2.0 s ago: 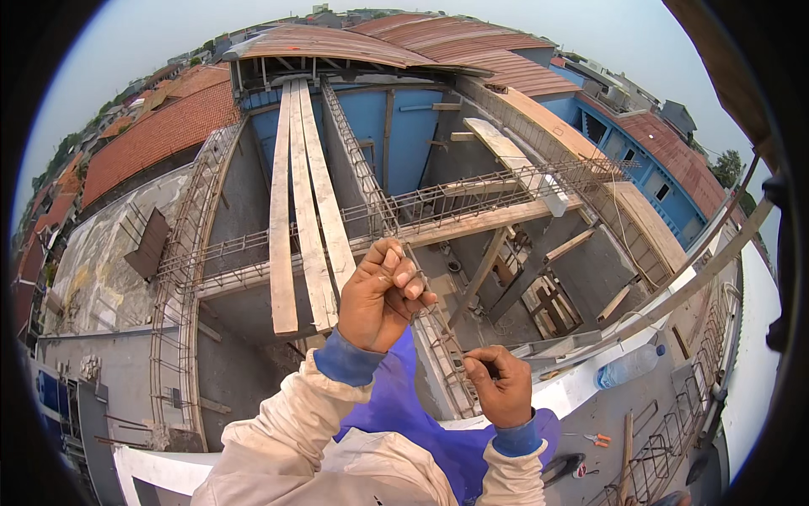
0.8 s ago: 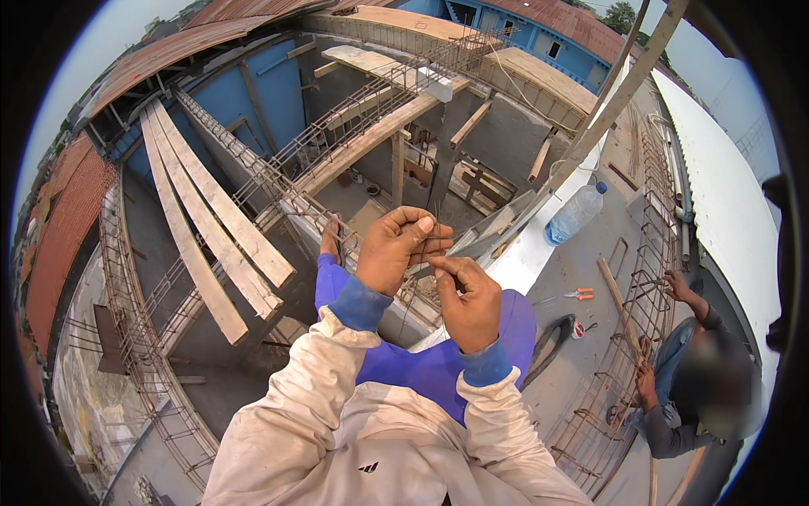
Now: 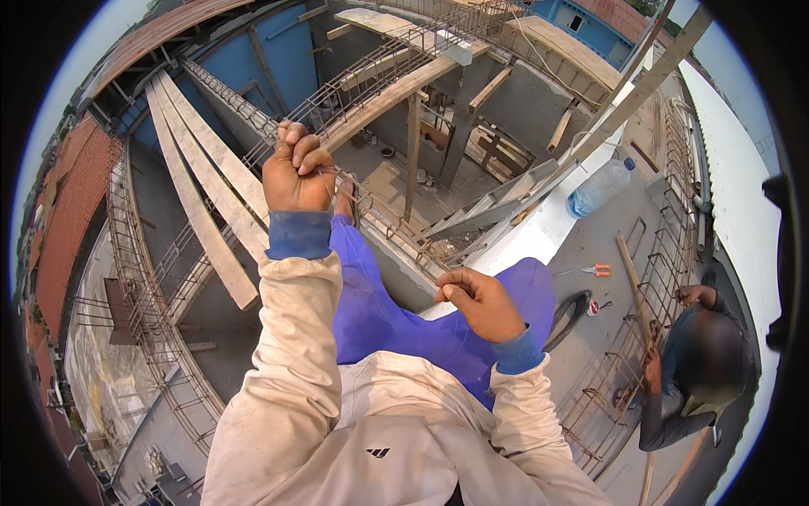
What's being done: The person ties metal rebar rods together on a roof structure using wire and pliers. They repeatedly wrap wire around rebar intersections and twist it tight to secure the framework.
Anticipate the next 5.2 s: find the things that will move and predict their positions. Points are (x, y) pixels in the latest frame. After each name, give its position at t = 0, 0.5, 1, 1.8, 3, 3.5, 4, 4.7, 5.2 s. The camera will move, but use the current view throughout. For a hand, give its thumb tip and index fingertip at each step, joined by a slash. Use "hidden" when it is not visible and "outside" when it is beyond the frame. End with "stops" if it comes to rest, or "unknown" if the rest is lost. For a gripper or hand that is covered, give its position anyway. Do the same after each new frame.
thin metal tie wire: (386, 234) (376, 284) (409, 246) (382, 279) (479, 271) (461, 278) (456, 253) (428, 211) (396, 254)
left hand: (284, 127)/(282, 128) (295, 112)/(289, 117) (356, 90)/(351, 90) (284, 101)/(285, 97) (466, 249)/(467, 245) (450, 252)/(448, 246) (373, 217)/(374, 214) (351, 169)/(356, 169) (376, 189)/(376, 193)
right hand: (448, 290)/(446, 292) (457, 348)/(472, 380) (465, 361)/(460, 387) (434, 365)/(432, 366) (486, 280)/(480, 278) (467, 294)/(461, 298) (488, 272)/(478, 292) (477, 232)/(473, 248) (422, 286)/(423, 296)

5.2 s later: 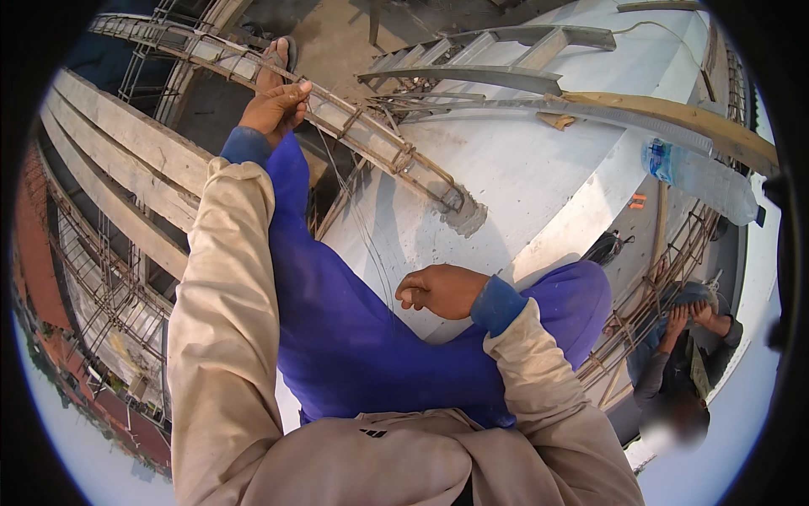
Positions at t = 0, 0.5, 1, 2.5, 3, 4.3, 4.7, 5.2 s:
thin metal tie wire: (358, 221) (375, 177) (389, 164) (414, 208) (476, 209) (421, 157) (419, 149) (447, 150)
left hand: (304, 85)/(305, 91) (393, 126)/(384, 124) (399, 148)/(397, 145) (394, 154)/(409, 148) (398, 157)/(412, 151) (409, 156)/(412, 151) (411, 156)/(412, 153) (409, 147)/(395, 149)
right hand: (408, 282)/(409, 282) (378, 188)/(369, 184) (386, 164)/(381, 160) (401, 173)/(396, 175) (417, 179)/(420, 179) (432, 165)/(433, 170) (424, 142)/(421, 151) (657, 210)/(647, 201)

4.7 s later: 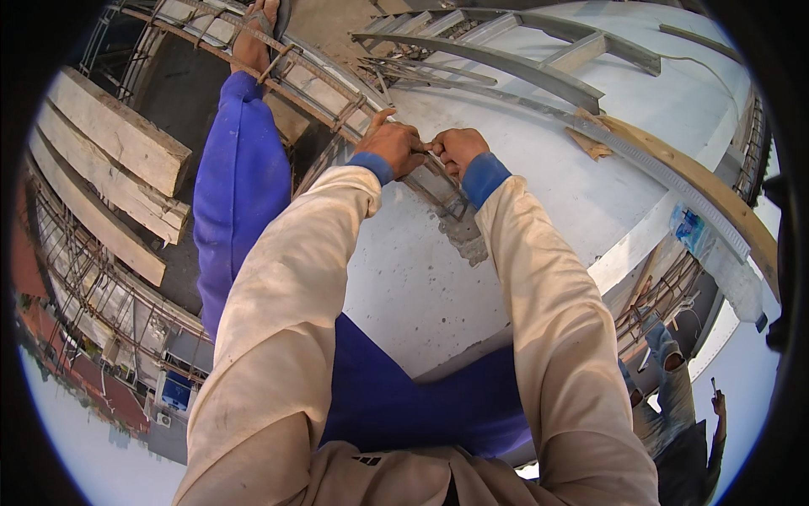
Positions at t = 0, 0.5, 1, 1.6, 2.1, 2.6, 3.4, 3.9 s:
thin metal tie wire: (427, 148) (462, 156) hidden hidden (481, 147) (448, 139) (442, 146) (439, 149)
long steel pincer pliers: hidden hidden (503, 351) (493, 339) (551, 370) (524, 188) (478, 138) (473, 148)
left hand: (419, 158)/(419, 153) (417, 145)/(399, 145) (376, 142)/(369, 113) (350, 272)/(345, 252) (405, 197)/(396, 177) (422, 164)/(418, 145) (426, 165)/(428, 151) (429, 163)/(426, 150)
right hand: (435, 141)/(431, 152) (674, 280)/(666, 265) (470, 326)/(467, 324) (475, 338)/(481, 347) (536, 376)/(530, 366) (569, 225)/(534, 185) (511, 133)/(480, 116) (502, 156)/(499, 126)

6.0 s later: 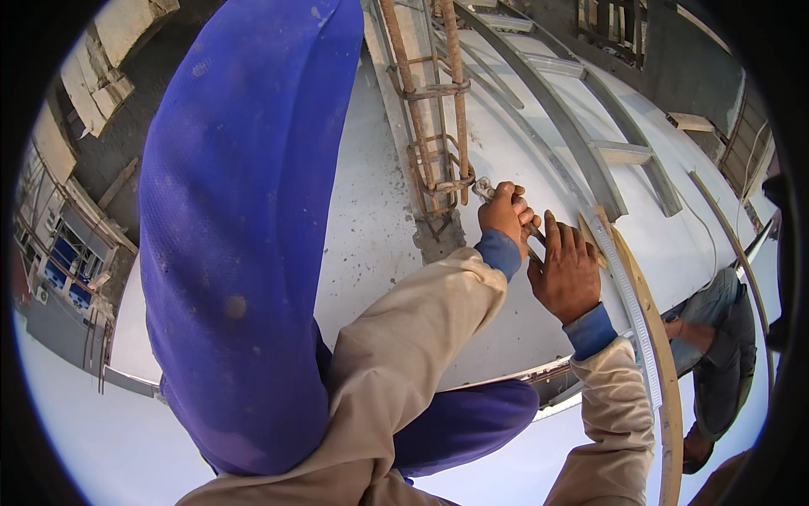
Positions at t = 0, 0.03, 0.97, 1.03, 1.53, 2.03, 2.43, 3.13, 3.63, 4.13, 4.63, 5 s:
thin metal tie wire: (475, 183) (476, 183) (470, 176) (468, 172) hidden hidden hidden (470, 493) (421, 475) (416, 440) (408, 465) (368, 462)
long steel pincer pliers: (521, 219) (521, 217) (507, 236) (486, 197) (483, 304) (445, 426) (470, 411) hidden hidden hidden hidden hidden
left hand: (510, 181)/(518, 190) (509, 178)/(518, 187) (499, 182)/(513, 196) (497, 179)/(505, 199) (507, 275)/(480, 264) (414, 438)/(433, 411) outside/(410, 462) outside outside (404, 476)/(405, 460) (392, 492)/(397, 483) (366, 478)/(369, 463)
right hand: (535, 263)/(543, 248) (545, 252)/(554, 231) (504, 272)/(506, 276) (509, 268)/(505, 274) (468, 341)/(459, 334) (415, 435)/(416, 426) (450, 415)/(446, 406) outside/(459, 496) (402, 493)/(394, 478) (411, 477)/(420, 472) outside/(399, 502) (375, 489)/(377, 481)

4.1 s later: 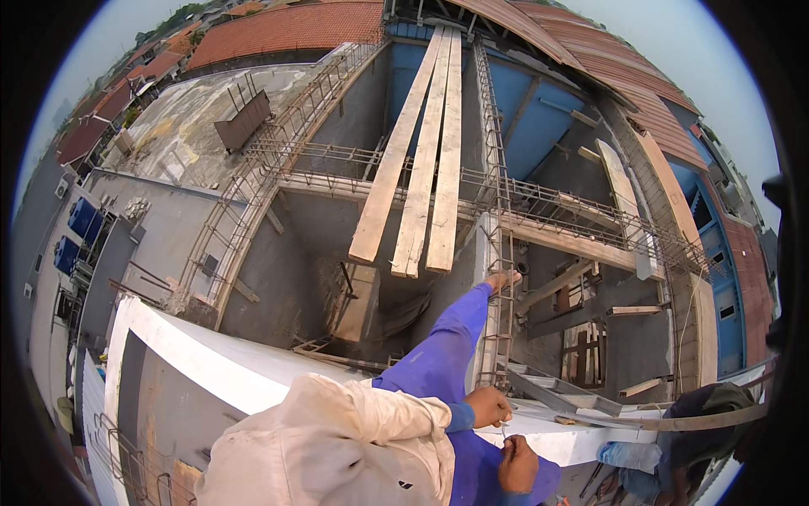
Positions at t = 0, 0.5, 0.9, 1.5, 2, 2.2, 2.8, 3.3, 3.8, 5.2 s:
thin metal tie wire: (504, 430) (500, 445) (474, 452) (509, 454) (575, 415) (542, 397) (479, 408) (485, 406) (479, 392) hidden
left hand: (511, 414)/(507, 417) (504, 437)/(503, 439) (478, 445)/(475, 444) (489, 423)/(486, 421) (479, 412)/(474, 412) (466, 410)/(465, 412) (464, 406)/(465, 412) (472, 401)/(466, 403) (491, 378)/(486, 367) (480, 376)/(476, 367)
right hand: (509, 439)/(514, 435) (508, 451)/(509, 446) (480, 464)/(481, 459) (532, 483)/(528, 479) (572, 419)/(564, 421) (540, 400)/(532, 407) (484, 405)/(483, 413) (489, 405)/(484, 412) (489, 392)/(481, 399) (472, 381)/(468, 385)

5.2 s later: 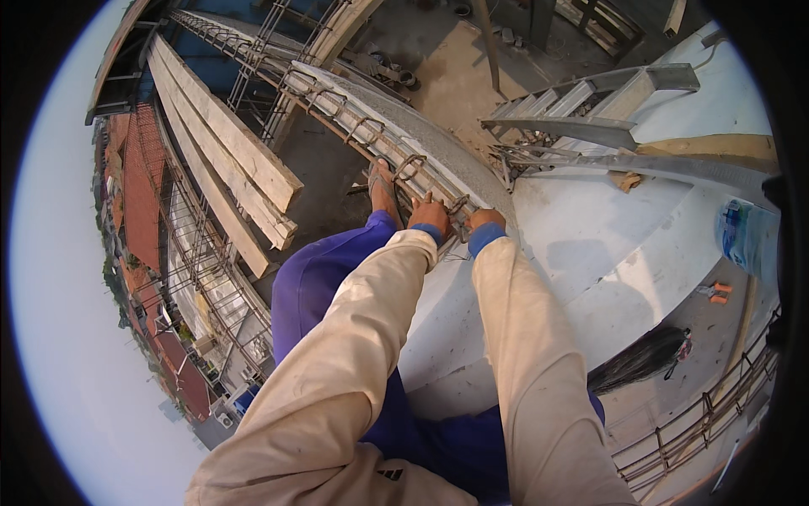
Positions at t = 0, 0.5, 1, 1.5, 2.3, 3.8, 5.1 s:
thin metal tie wire: hidden (488, 249) (497, 252) (507, 258) (503, 249) hidden hidden
left hand: (453, 222)/(442, 213) (459, 224)/(450, 218) (462, 216)/(458, 211) (472, 210)/(458, 209) (472, 212)/(458, 212) (338, 254)/(357, 244) (337, 292)/(333, 268)
right hand: (468, 219)/(472, 224) (499, 228)/(490, 234) (502, 229)/(497, 230) (509, 242)/(506, 248) (503, 236)/(506, 245) (380, 435)/(370, 417) (515, 408)/(516, 401)

